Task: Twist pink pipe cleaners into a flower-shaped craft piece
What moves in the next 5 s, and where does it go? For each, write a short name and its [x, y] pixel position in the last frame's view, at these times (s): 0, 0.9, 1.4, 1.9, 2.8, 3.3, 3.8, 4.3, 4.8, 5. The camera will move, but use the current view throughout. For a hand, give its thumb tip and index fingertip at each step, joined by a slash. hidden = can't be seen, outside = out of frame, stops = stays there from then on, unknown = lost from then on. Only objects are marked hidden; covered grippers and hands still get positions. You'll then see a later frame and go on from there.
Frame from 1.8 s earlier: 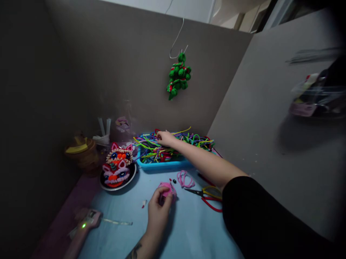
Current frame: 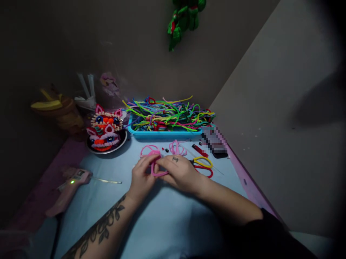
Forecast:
pink woven pipe cleaner craft piece: [152, 155] [154, 157] [156, 158] [156, 158] [159, 159] [159, 158] stops
long pink pipe cleaner: [159, 174] [181, 148] [183, 148] [183, 148] [183, 145] [183, 145] [183, 144] [183, 143] [182, 139] [179, 139]
left hand: [159, 166]/[159, 157] [155, 157]/[148, 148] [157, 159]/[151, 151] [159, 161]/[153, 152] [160, 164]/[157, 155] [161, 163]/[156, 159] [159, 162]/[156, 157] [162, 164]/[160, 162] stops
right hand: [156, 175]/[154, 166] [179, 155]/[169, 151] [166, 166]/[160, 165] [162, 165]/[160, 164] [164, 163]/[162, 165] [163, 163]/[163, 163] [163, 161]/[163, 163] [165, 162]/[163, 165] stops

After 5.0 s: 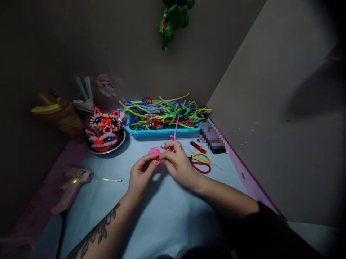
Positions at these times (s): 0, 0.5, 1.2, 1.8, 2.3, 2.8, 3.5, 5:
pink woven pipe cleaner craft piece: [155, 154] [154, 154] [154, 155] [162, 159] [162, 158] [160, 160] [153, 152] [160, 164]
right hand: [163, 159]/[159, 161] [165, 160]/[162, 163] [164, 162]/[162, 163] [166, 169]/[164, 175] [167, 170]/[161, 176] [167, 171]/[161, 177] [162, 160]/[161, 161] [165, 164]/[159, 166]

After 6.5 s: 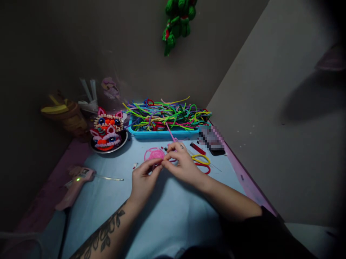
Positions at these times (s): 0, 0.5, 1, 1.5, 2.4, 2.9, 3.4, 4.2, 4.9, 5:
pink woven pipe cleaner craft piece: [155, 155] [158, 159] [154, 156] [156, 157] [163, 173] [162, 165] [156, 156] [160, 160] [157, 156] [158, 157]
right hand: [163, 161]/[164, 164] [163, 163]/[162, 165] [164, 160]/[163, 163] [165, 163]/[165, 166] [164, 169]/[163, 169] [167, 165]/[163, 169] [164, 161]/[163, 161] stops

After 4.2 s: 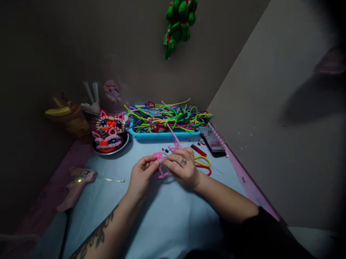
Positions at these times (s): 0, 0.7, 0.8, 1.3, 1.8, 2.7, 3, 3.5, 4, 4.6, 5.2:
pink woven pipe cleaner craft piece: [161, 161] [158, 157] [159, 158] [158, 158] [157, 159] [158, 160] [159, 161] [159, 166] [153, 165] [156, 162] [154, 161]
long pink pipe cleaner: [177, 141] [175, 141] [175, 140] [174, 141] [179, 144] [180, 148] [176, 145] [170, 139] [167, 135] [170, 138] [168, 139]
left hand: [161, 161]/[156, 160] [163, 166]/[161, 164] [163, 165]/[161, 161] [164, 167]/[159, 160] [159, 160]/[152, 154] [155, 162]/[149, 155] [155, 161]/[150, 154] [154, 160]/[150, 154] stops
right hand: [168, 164]/[161, 164] [166, 162]/[165, 163] [167, 162]/[165, 163] [167, 160]/[165, 161] [185, 150]/[180, 149] [190, 134]/[187, 134] [184, 142]/[184, 143] [170, 159]/[170, 157] [161, 166]/[165, 141] [161, 163]/[173, 136] [164, 161]/[165, 151]

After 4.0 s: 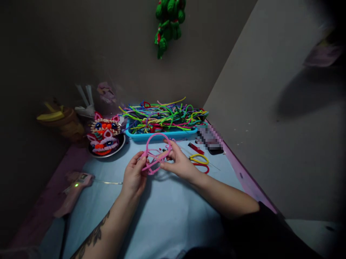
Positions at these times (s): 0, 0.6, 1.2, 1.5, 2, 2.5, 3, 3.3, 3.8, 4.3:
pink woven pipe cleaner craft piece: [150, 165] [153, 162] [151, 162] [152, 161] [152, 161] [151, 159] [155, 160] [155, 159] [156, 160] [147, 157]
long pink pipe cleaner: [162, 135] [166, 138] [164, 139] [168, 143] [167, 147] [150, 187] [147, 193] [165, 189] [168, 177] [157, 167]
left hand: [148, 157]/[143, 153] [151, 160]/[146, 155] [150, 159]/[144, 155] [154, 160]/[148, 156] [156, 161]/[149, 157] [155, 160]/[147, 156] [158, 163]/[152, 158] [158, 163]/[151, 158] [159, 164]/[153, 160] [149, 157]/[142, 153]
right hand: [158, 166]/[161, 141] [158, 163]/[168, 136] [160, 161]/[161, 151] [158, 165]/[155, 162] [157, 171]/[155, 171] [163, 163]/[159, 161] [161, 157]/[161, 157] [160, 158]/[158, 160] [158, 160]/[158, 162] [164, 178]/[161, 176]

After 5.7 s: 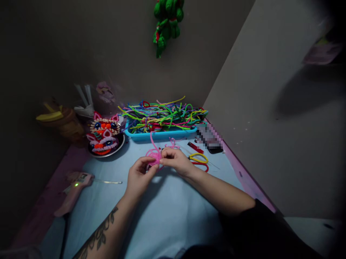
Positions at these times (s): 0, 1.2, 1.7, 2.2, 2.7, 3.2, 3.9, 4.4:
pink woven pipe cleaner craft piece: [154, 158] [161, 154] [157, 158] [156, 158] [168, 168] [160, 163] stops
long pink pipe cleaner: [153, 142] [162, 137] [160, 141] [160, 141] [174, 150] [172, 144] [164, 140] [165, 139]
left hand: [159, 165]/[154, 161] [148, 160]/[144, 157] [160, 165]/[153, 157] [158, 162]/[152, 157] [167, 173]/[159, 166] [157, 164]/[153, 158] stops
right hand: [157, 161]/[164, 162] [164, 150]/[166, 154] [158, 155]/[160, 159] [159, 155]/[160, 157] [169, 145]/[163, 140] [183, 134]/[177, 135] [172, 147]/[172, 147] [170, 143]/[170, 144]

